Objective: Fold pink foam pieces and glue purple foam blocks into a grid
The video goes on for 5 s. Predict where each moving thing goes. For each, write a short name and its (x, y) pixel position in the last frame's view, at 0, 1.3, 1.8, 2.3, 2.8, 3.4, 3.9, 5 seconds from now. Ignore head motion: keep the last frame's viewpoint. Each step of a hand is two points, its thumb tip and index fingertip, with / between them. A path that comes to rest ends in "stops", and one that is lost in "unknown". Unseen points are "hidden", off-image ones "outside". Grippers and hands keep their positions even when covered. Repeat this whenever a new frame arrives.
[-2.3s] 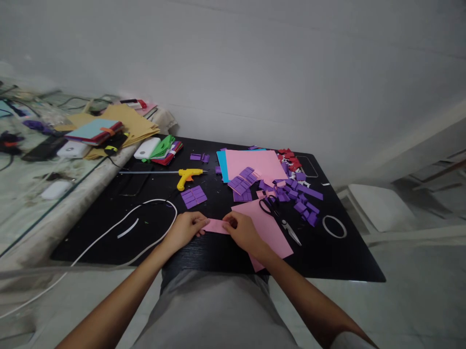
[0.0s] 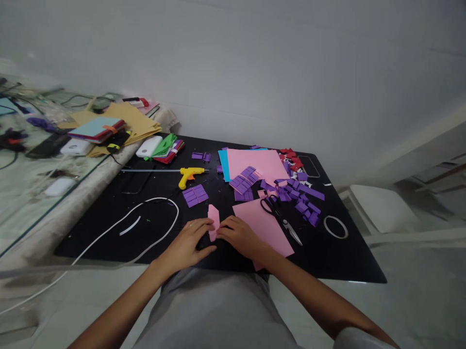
small folded pink paper: (213, 222) (214, 220) (215, 219) (220, 222) (225, 229) (226, 226) stops
left hand: (213, 246)/(216, 230) (214, 218)/(212, 222) (215, 209)/(212, 212) (219, 211)/(215, 204) (222, 212)/(220, 209) (217, 211)/(221, 213) (221, 217)/(219, 214) (219, 216)/(223, 212)
right hand: (219, 236)/(217, 236) (219, 227)/(213, 219) (219, 231)/(217, 210) (218, 218)/(226, 199) (225, 214)/(226, 207) (232, 215)/(228, 215) (230, 219)/(230, 208) (228, 218)/(233, 212)

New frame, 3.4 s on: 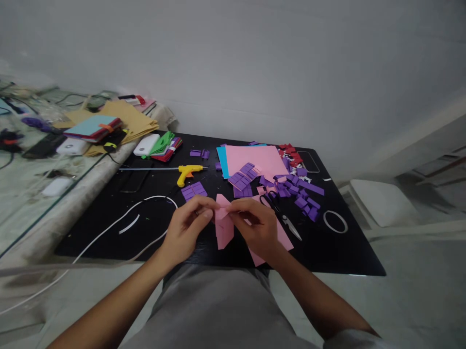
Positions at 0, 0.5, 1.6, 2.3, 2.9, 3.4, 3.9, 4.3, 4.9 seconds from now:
small folded pink paper: (224, 222) (222, 220) (223, 222) (227, 192) (244, 134) (240, 132) (239, 136) (239, 137) (237, 163)
left hand: (215, 207)/(219, 209) (219, 213)/(217, 211) (217, 213)/(220, 208) (222, 192)/(219, 182) (240, 158)/(240, 149) (238, 153)/(238, 154) (236, 157)/(229, 156) (233, 155)/(236, 152) (237, 161)/(242, 155)
right hand: (230, 212)/(226, 211) (228, 215)/(227, 205) (226, 214)/(231, 208) (227, 192)/(232, 190) (245, 155)/(247, 146) (242, 154)/(245, 152) (240, 155)/(243, 154) (241, 159)/(242, 149) (242, 158)/(239, 158)

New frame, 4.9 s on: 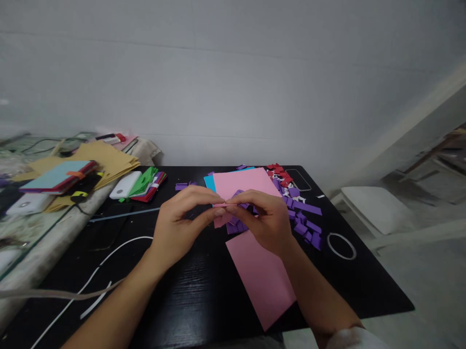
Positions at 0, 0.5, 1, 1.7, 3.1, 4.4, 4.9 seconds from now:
small folded pink paper: (222, 213) (221, 218) (216, 223) (214, 210) (223, 217) stops
left hand: (222, 209)/(226, 203) (221, 205)/(221, 205) (214, 197)/(212, 205) (209, 189)/(209, 195) (221, 209)/(218, 191) (215, 208)/(218, 202) (216, 208)/(217, 200)
right hand: (226, 206)/(223, 207) (224, 207)/(224, 205) (222, 208)/(216, 196) (215, 226)/(210, 227) (224, 208)/(226, 201) (227, 208)/(234, 197) (229, 209)/(241, 199)

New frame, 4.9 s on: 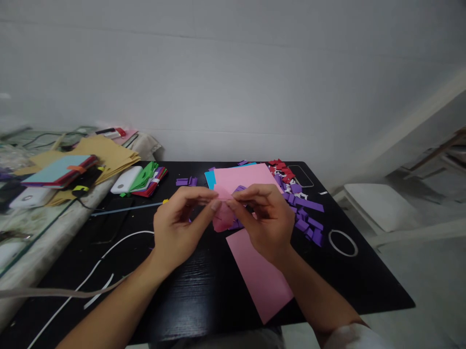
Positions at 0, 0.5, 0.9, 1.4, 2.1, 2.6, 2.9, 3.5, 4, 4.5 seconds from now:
small folded pink paper: (224, 210) (224, 210) (222, 206) (222, 206) (217, 215) (217, 220) (220, 219) (220, 218) (213, 205) (220, 193)
left hand: (216, 203)/(217, 195) (217, 206)/(222, 194) (218, 206)/(224, 196) (216, 205)/(226, 200) (218, 200)/(217, 204) (220, 200)/(217, 207) (218, 195)/(217, 206) (218, 196)/(213, 206) (208, 186)/(205, 193) (215, 194)/(219, 176)
right hand: (229, 204)/(242, 194) (230, 201)/(232, 195) (231, 205)/(224, 196) (233, 206)/(221, 198) (224, 202)/(225, 202) (218, 203)/(222, 205) (219, 203)/(225, 205) (217, 204)/(224, 208) (209, 218)/(217, 199) (212, 213)/(220, 193)

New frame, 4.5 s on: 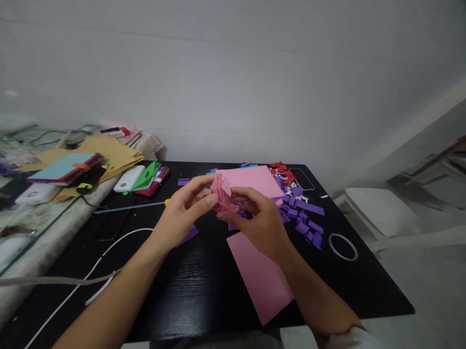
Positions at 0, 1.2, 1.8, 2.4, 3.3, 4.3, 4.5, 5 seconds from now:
small folded pink paper: (224, 194) (223, 184) (221, 257) (219, 260) stops
yellow hot glue gun: (167, 202) (167, 202) (167, 202) (167, 202) (167, 202) (177, 242) (181, 246) (187, 245)
left hand: (219, 195)/(222, 177) (206, 184)/(201, 182) (204, 255)/(202, 244) (201, 261)/(202, 251) (182, 219)/(174, 214) (173, 250)/(165, 260) (180, 257)/(174, 264) (187, 251)/(173, 263)
right hand: (215, 214)/(223, 193) (238, 190)/(250, 172) (233, 254)/(231, 239) (205, 292)/(202, 258) (206, 273)/(204, 262) stops

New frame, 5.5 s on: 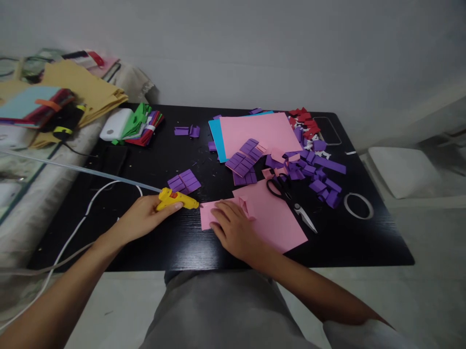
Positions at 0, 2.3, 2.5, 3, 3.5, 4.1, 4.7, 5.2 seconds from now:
small folded pink paper: (220, 213) (218, 214) (217, 213) (217, 213) (218, 212) (219, 215) (224, 216) (230, 213)
yellow hot glue gun: (175, 200) (174, 202) (154, 166) (167, 152) stops
purple foam block grid: (184, 182) (184, 182) (184, 182) (184, 182) (184, 184) (199, 202) (210, 210) (215, 212)
left hand: (181, 204)/(162, 217) (180, 210)/(172, 208) (157, 167)/(154, 173) (166, 155)/(159, 160) (189, 196)/(183, 178) (198, 212)/(193, 192) (208, 221)/(205, 203) (212, 226)/(213, 208)
right hand: (212, 222)/(208, 214) (218, 223)/(210, 214) (218, 223)/(210, 214) (218, 223)/(209, 213) (218, 222)/(211, 218) (225, 216)/(215, 216) (233, 213)/(224, 211) (235, 211)/(223, 206)

